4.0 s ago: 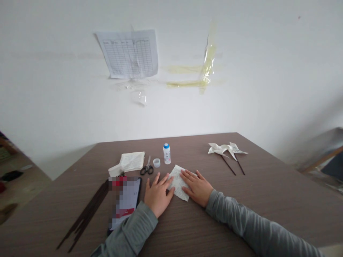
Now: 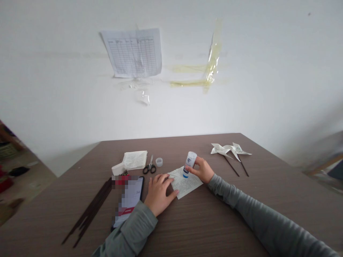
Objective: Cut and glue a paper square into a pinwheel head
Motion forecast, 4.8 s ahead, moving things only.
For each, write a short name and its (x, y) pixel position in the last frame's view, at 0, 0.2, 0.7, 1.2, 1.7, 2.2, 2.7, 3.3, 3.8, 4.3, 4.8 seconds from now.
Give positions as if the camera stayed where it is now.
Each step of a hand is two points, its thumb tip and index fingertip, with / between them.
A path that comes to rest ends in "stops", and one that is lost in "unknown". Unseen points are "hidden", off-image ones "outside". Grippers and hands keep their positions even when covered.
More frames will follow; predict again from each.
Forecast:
printed paper square: (184, 181) (184, 182) (184, 183) (184, 183) (184, 183) (184, 182) (184, 182) (183, 181) (182, 181) (179, 182) (172, 183)
white glue bottle with blue top: (189, 164) (187, 165) (185, 168) (185, 168) (185, 167) (195, 156) (195, 155) (195, 155) (195, 156) (188, 154) hidden
left hand: (173, 190)/(174, 181) (171, 189)/(174, 183) (172, 189)/(175, 179) (172, 189)/(175, 179) (172, 189)/(175, 180) (172, 189)/(175, 180) (171, 189)/(174, 181) (170, 188)/(173, 180) (169, 188)/(173, 180) (164, 189)/(169, 180) (158, 188)/(162, 180)
right hand: (183, 167)/(188, 169) (182, 169)/(188, 171) (180, 173)/(186, 173) (180, 172)/(185, 173) (180, 171)/(186, 172) (189, 159)/(189, 156) (195, 156)/(192, 149) (195, 160)/(194, 160) (192, 161)/(199, 155) (185, 159)/(187, 154) unknown

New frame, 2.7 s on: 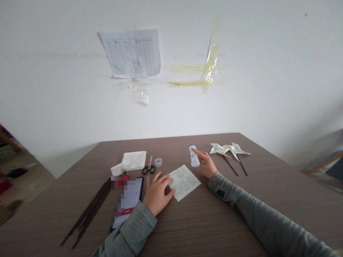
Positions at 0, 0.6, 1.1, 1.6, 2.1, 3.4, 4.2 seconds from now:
printed paper square: (183, 182) (182, 182) (181, 182) (178, 183) (171, 183) (180, 178) (181, 177)
white glue bottle with blue top: (194, 156) (194, 156) (193, 156) (187, 154) hidden (169, 155) (169, 155)
left hand: (170, 190)/(173, 181) (168, 189)/(172, 180) (168, 188)/(172, 180) (163, 189)/(168, 181) (157, 189)/(161, 181) (173, 185)/(173, 182) (173, 185)/(174, 177)
right hand: (193, 157)/(191, 150) (193, 160)/(193, 160) (191, 161)/(198, 155) (184, 160)/(186, 155) unknown

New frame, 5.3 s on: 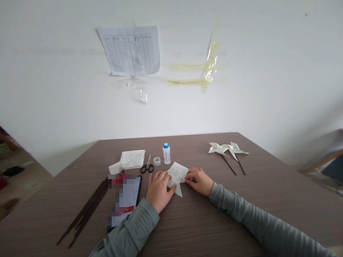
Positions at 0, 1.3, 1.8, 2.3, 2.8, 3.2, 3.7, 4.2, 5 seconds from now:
left hand: (171, 184)/(172, 180) (172, 185)/(178, 177) stops

